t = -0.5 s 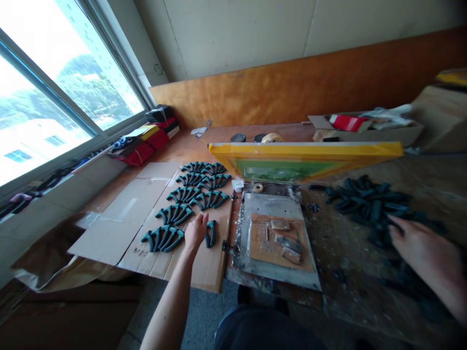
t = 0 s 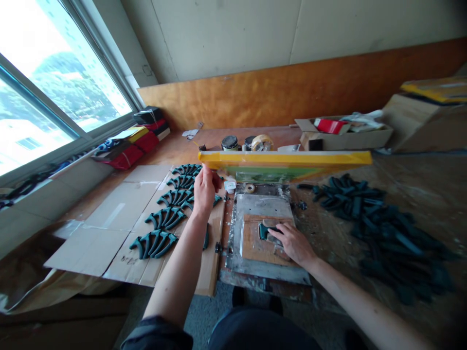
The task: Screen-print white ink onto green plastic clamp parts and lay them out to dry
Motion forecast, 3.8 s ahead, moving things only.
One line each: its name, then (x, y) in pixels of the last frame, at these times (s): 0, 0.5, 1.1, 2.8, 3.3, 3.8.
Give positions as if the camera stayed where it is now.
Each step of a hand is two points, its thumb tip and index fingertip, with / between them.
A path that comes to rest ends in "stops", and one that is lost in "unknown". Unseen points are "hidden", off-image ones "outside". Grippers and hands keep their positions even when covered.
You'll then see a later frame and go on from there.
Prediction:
hinged screen-printing frame with green mesh: (281, 168) (261, 236) (260, 237) (284, 163) (284, 163) (266, 221)
small ink squeegee: hidden (263, 200) (262, 228) hidden hidden (260, 176)
green plastic clamp part: (269, 231) hidden hidden (184, 247) (194, 245) hidden
left hand: (205, 162)/(217, 181) (226, 238)/(222, 227) (226, 238)/(223, 229) (193, 241)/(198, 257) (203, 202)/(209, 212) (211, 206)/(222, 210)
right hand: (279, 239)/(268, 232) (275, 205)/(272, 196) (278, 234)/(272, 237) unknown

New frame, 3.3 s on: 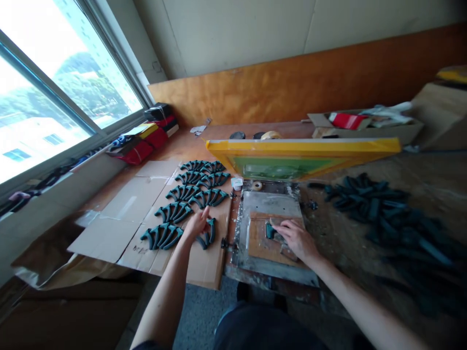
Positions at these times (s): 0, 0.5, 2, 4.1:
hinged screen-printing frame with green mesh: (292, 160) (274, 220) (287, 195) (273, 229)
left hand: (210, 198)/(215, 209) (217, 203)/(228, 206) (212, 178)/(227, 183) (223, 213)/(229, 214)
right hand: (282, 231)/(273, 227) (308, 215)/(304, 209) (300, 203)/(303, 204) unknown

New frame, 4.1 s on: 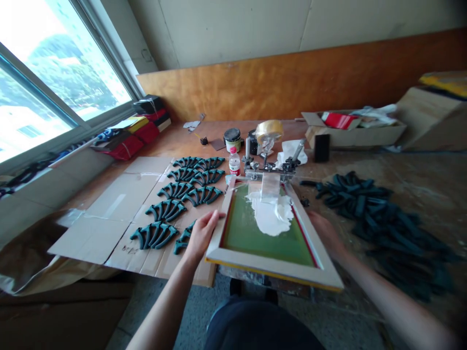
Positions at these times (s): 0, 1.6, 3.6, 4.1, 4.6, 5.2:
hinged screen-printing frame with green mesh: (267, 227) (289, 163) (283, 157) (283, 157) (283, 157) (261, 232)
small ink squeegee: (270, 187) hidden hidden hidden hidden (265, 201)
green plastic clamp part: (206, 231) (206, 231) (210, 225) (212, 217) stops
green plastic clamp part: hidden hidden (201, 226) (205, 215) stops
green plastic clamp part: hidden hidden (191, 229) (197, 213) stops
green plastic clamp part: (181, 245) hidden (182, 234) (188, 215) stops
green plastic clamp part: hidden (273, 229) (174, 244) (179, 220) stops
green plastic clamp part: hidden hidden hidden (292, 222) (267, 226) hidden
left hand: (218, 212)/(224, 212) (208, 161)/(222, 166) (210, 236)/(201, 230) (207, 228)/(202, 218) (204, 162)/(218, 159) (227, 230)/(222, 219)

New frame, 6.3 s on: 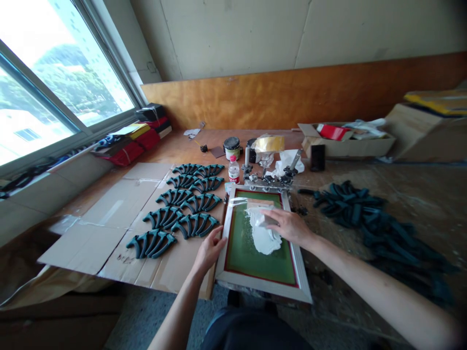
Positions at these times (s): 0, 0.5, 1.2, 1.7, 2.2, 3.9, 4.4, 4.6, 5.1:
hinged screen-printing frame with green mesh: (261, 241) (286, 172) (283, 168) (283, 168) (268, 235) (285, 168) (274, 167) stops
small ink squeegee: (267, 218) hidden hidden hidden (269, 194) stops
green plastic clamp part: hidden (272, 237) (203, 245) (207, 263) stops
green plastic clamp part: hidden hidden hidden (285, 237) hidden (272, 236) (211, 243) (186, 260) (197, 265)
left hand: (227, 238)/(223, 228) (212, 169)/(223, 174) (209, 250)/(209, 258) (212, 198)/(215, 201) (218, 223)/(222, 222) (213, 171)/(224, 172) (217, 244)/(219, 253) (193, 264)/(193, 271) (209, 197)/(214, 201)
right hand: (269, 227)/(261, 218) (289, 221)/(292, 221) (362, 268)/(353, 263) (286, 235)/(282, 232) (300, 222)/(292, 220) (281, 234)/(285, 235) (312, 254)/(307, 250) unknown

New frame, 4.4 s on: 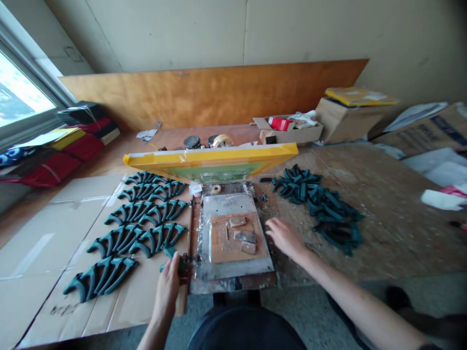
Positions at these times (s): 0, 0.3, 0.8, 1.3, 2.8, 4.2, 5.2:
hinged screen-printing frame with green mesh: (215, 165) (215, 165) (215, 165) (228, 230) (237, 189) (231, 161) (230, 235)
small ink squeegee: (229, 189) (229, 189) (229, 189) (229, 189) (229, 189) hidden (228, 226)
green plastic clamp part: (169, 257) (147, 283) (159, 281) stops
green plastic clamp part: hidden hidden (243, 229) hidden (237, 230) hidden (146, 290)
left hand: (179, 255)/(185, 263) (158, 284)/(160, 291) (159, 207)/(171, 209) (164, 231)/(179, 232) (147, 192)/(170, 190) unknown

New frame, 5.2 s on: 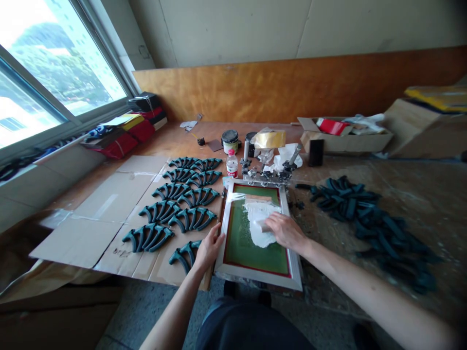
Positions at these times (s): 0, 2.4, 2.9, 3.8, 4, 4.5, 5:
hinged screen-printing frame with green mesh: (258, 233) (287, 160) (287, 160) (257, 235) (258, 234) (258, 235) (281, 193)
small ink squeegee: (263, 225) hidden hidden (262, 205) (267, 235) (272, 233) (272, 171)
left hand: (223, 234)/(221, 225) (178, 266)/(177, 267) (194, 195)/(199, 196) (222, 237)/(219, 225) (222, 238)/(219, 227) (222, 237)/(220, 227) (209, 179)/(222, 183)

